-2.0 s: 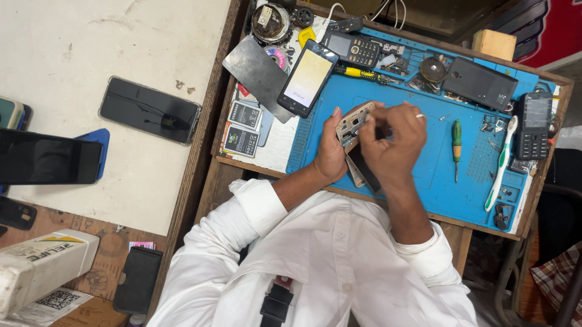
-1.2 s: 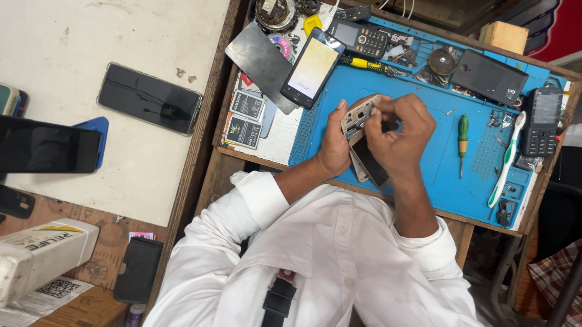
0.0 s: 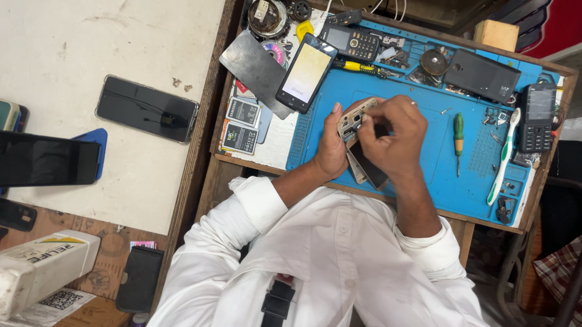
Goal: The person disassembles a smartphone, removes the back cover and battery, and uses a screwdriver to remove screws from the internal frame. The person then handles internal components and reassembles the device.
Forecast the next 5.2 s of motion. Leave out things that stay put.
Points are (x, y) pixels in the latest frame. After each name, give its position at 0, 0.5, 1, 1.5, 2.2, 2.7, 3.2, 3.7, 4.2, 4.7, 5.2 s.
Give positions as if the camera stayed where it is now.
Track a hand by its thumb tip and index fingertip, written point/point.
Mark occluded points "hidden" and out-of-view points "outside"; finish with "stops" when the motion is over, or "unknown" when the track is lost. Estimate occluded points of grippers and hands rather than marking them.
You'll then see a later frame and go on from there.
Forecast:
phone display panel with gold bezel: (371, 162) (375, 155) (372, 154) (373, 152) (374, 150) (374, 150) (373, 151) (372, 155) (369, 161) (364, 150) (368, 151)
left hand: (337, 102)/(380, 102) (327, 96)/(371, 102) (324, 94)/(373, 102) (327, 95)/(366, 100) (329, 93)/(374, 103) (325, 92)/(375, 100) (327, 93)/(371, 102) (324, 96)/(365, 102) (329, 96)/(370, 102) (332, 98)/(375, 100) (336, 97)/(378, 97)
right hand: (370, 112)/(373, 110) (373, 101)/(370, 96) (368, 98)/(366, 97) (364, 98)/(362, 99) (375, 98)/(373, 94) (384, 92)/(379, 87) (384, 97)/(380, 90) (367, 109)/(368, 102) (346, 121)/(347, 117) (343, 122)/(346, 118) (352, 115)/(357, 115)

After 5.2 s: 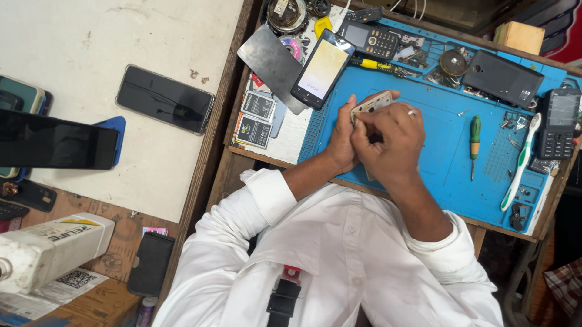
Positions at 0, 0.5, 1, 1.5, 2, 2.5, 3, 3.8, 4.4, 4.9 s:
right hand: (368, 114)/(373, 114) (380, 106)/(385, 104) (370, 118)/(372, 114) (372, 117)/(374, 112) (373, 117)/(377, 112) (370, 120)/(374, 115) (372, 117)/(375, 112) (399, 102)/(402, 96) (384, 109)/(389, 106) (386, 109)/(391, 109)

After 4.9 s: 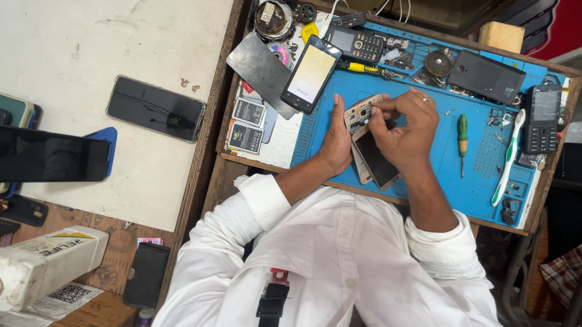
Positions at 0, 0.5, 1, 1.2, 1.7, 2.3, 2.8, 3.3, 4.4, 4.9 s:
left hand: (333, 96)/(382, 102) (336, 98)/(381, 101) (326, 96)/(378, 103) (325, 95)/(377, 105) (326, 94)/(378, 105) (326, 95)/(368, 101) (323, 95)/(379, 106) (328, 93)/(387, 103) (324, 91)/(383, 104) (328, 90)/(381, 106)
right hand: (373, 110)/(377, 110) (367, 115)/(370, 114) (380, 101)/(378, 96) (376, 103)/(374, 98) (372, 102)/(371, 99) (374, 108)/(372, 101) (396, 99)/(399, 90) (456, 146)/(456, 141) (440, 109)/(439, 97) (380, 95)/(374, 94)

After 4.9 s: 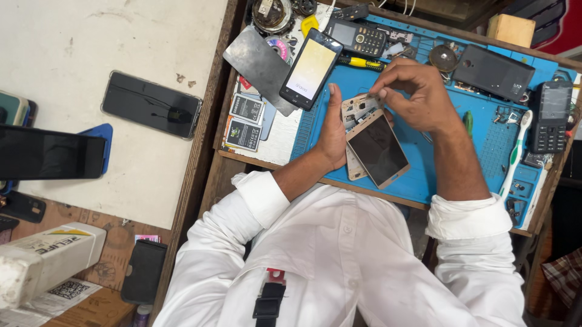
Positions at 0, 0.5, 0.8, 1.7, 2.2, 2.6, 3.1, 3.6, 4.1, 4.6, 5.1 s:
phone display panel with gold bezel: (377, 150) (379, 149) (380, 149) (386, 148) (383, 144) (381, 142) (382, 144) (382, 145) (380, 142) (384, 141) (385, 138)
left hand: (328, 86)/(382, 102) (328, 85)/(383, 101) (331, 85)/(376, 98) (333, 85)/(379, 99) (326, 84)/(380, 96) (328, 85)/(375, 96) (329, 86)/(369, 97) (327, 87)/(368, 95) (325, 85)/(380, 94) (336, 87)/(382, 93) (334, 82)/(383, 90)
right hand: (382, 91)/(375, 89) (381, 90)/(374, 90) (382, 93)/(375, 91) (382, 96)/(376, 95) (386, 90)/(381, 85) (378, 92)/(375, 89) (375, 95)/(374, 92) (373, 98)/(372, 93) (404, 84)/(407, 78) (422, 77)/(427, 72) (420, 83)/(421, 78)

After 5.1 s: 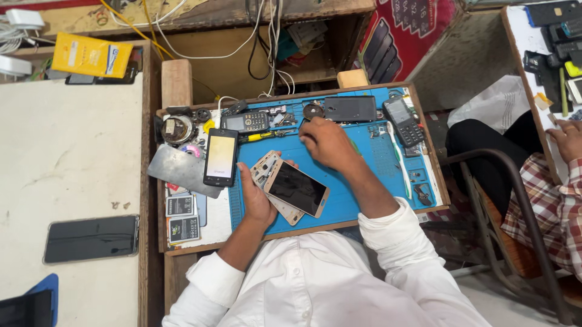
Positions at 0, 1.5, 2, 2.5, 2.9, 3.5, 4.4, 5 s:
left hand: (236, 165)/(279, 155) (243, 165)/(277, 152) (246, 164)/(279, 154) (246, 164)/(280, 154) (247, 164)/(280, 153) (244, 163)/(281, 153) (241, 166)/(280, 154) (257, 162)/(284, 157)
right hand: (303, 139)/(302, 136) (279, 151)/(277, 148) (281, 152)/(279, 152) (283, 151)/(280, 150) (289, 156)/(285, 153) (283, 151)/(281, 150) (271, 160)/(269, 159) (270, 162)/(268, 159)

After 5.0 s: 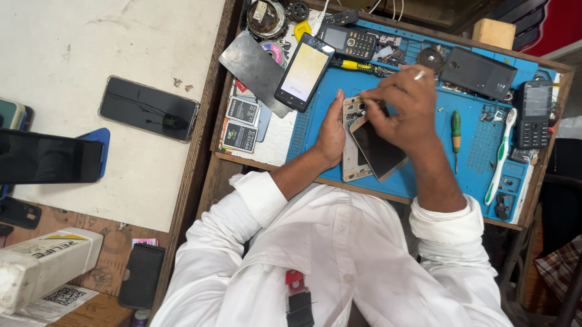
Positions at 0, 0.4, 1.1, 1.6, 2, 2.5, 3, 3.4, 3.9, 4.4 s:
gold smartphone body with exposed internal frame: (358, 137) (358, 137) (357, 136) (357, 136) (359, 137) (358, 135) (360, 135) (354, 132) (350, 128) (348, 124)
phone display panel with gold bezel: (378, 147) (379, 147) (377, 148) (377, 149) (378, 152) (377, 146) (376, 145) (370, 140) stops
left hand: (338, 95)/(369, 101) (338, 90)/(377, 101) (338, 90)/(374, 101) (340, 89)/(374, 100) (337, 90)/(374, 101) (336, 91)/(376, 99) (333, 91)/(378, 98) (342, 101)/(371, 93) (318, 91)/(365, 88) (309, 93)/(360, 83)
right hand: (364, 101)/(365, 96) (373, 95)/(373, 88) (358, 111)/(361, 108) (362, 101)/(369, 100) (354, 113)/(358, 109) (382, 99)/(387, 95) (389, 96)/(392, 93) (409, 93)/(410, 90) (391, 140)/(392, 136) (391, 149)/(390, 145)

